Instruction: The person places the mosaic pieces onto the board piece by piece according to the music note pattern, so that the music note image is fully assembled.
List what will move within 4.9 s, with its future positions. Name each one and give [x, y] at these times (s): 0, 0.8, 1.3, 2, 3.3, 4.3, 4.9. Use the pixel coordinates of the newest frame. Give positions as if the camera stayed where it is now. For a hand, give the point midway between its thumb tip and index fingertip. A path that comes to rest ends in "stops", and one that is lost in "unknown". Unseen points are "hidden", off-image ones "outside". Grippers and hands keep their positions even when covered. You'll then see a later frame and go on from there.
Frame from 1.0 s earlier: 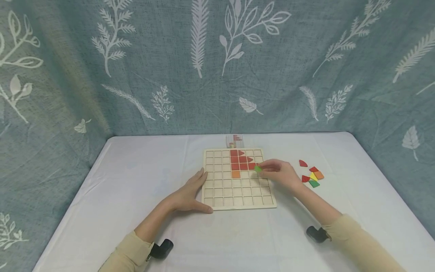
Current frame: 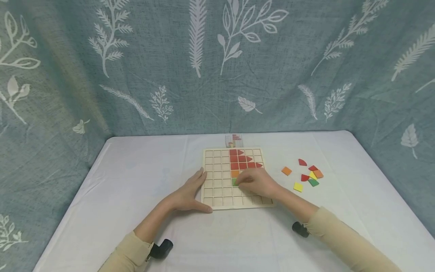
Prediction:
orange square tile: [287, 171] [287, 171] [287, 171] [257, 177] [237, 191] stops
red quarter-circle tile: [304, 178] [304, 178] [304, 178] [304, 178] [304, 178] [306, 176] [289, 172]
right hand: [229, 182] [276, 170] [278, 171] [249, 176] [238, 185] [293, 176] [277, 173]

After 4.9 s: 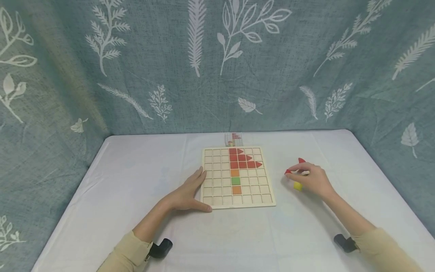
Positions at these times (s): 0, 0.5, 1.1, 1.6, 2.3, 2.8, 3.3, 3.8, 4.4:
red quarter-circle tile: [288, 172] [250, 192] [237, 199] stops
yellow square tile: [298, 186] [298, 186] [298, 186] [298, 186] [297, 188] [285, 185] [249, 186] [226, 188] [226, 190]
right hand: [276, 173] [238, 191] [227, 197] [239, 184] [286, 188] [275, 184] [241, 185] [219, 190] [219, 191]

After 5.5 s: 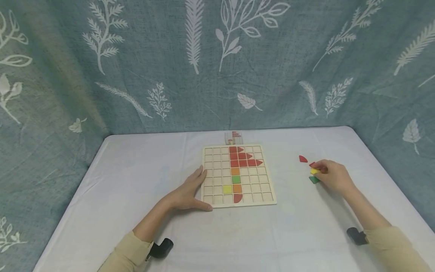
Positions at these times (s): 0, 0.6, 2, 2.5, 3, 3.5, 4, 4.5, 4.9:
yellow square tile: [315, 172] [303, 170] [228, 199] stops
orange square tile: [323, 169] [323, 169] [323, 169] [323, 169] [323, 169] [325, 172] [325, 174] [280, 171] [239, 184]
right hand: [302, 170] [293, 170] [220, 199] [226, 191] [283, 177] [313, 173] [314, 173] [272, 172] [229, 182]

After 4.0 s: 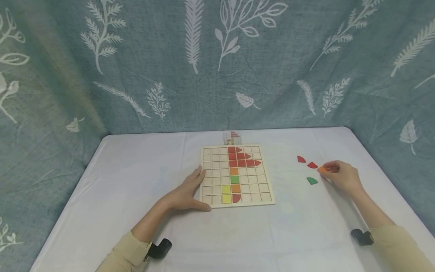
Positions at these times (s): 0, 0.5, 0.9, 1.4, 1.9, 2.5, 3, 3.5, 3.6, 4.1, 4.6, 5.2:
orange square tile: [322, 170] [280, 169] [240, 183] [216, 191] stops
dark green quarter-circle tile: [312, 181] [312, 181] [312, 181] [312, 181] [312, 181] [310, 179] [309, 177] [302, 173] [299, 173] [266, 173] [229, 190] [216, 198]
right hand: [310, 169] [271, 170] [230, 181] [207, 190] [224, 184] [287, 180] [298, 179] [291, 173] [288, 173] [256, 173] [221, 190] [209, 198]

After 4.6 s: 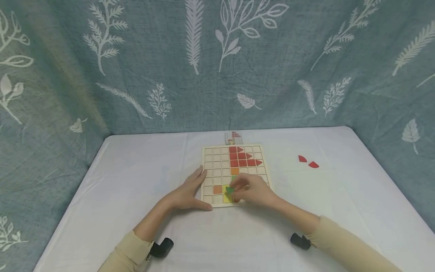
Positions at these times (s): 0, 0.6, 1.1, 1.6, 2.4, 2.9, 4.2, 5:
dark green quarter-circle tile: [230, 190] [217, 198] stops
red quarter-circle tile: [313, 164] [313, 164] [313, 164] [313, 163] [311, 161] [280, 162] [226, 181] [226, 181]
right hand: [222, 189] [210, 198] [240, 174] [296, 161] [296, 163] [267, 162] [216, 178] [259, 159]

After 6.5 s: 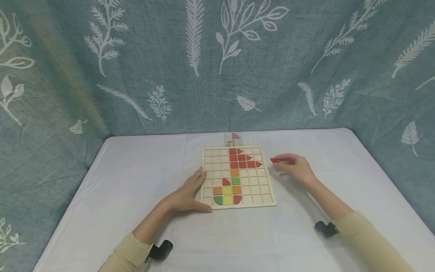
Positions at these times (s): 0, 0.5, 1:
red quarter-circle tile: [274, 160] [239, 172] hidden
right hand: [264, 161] [230, 171] unknown

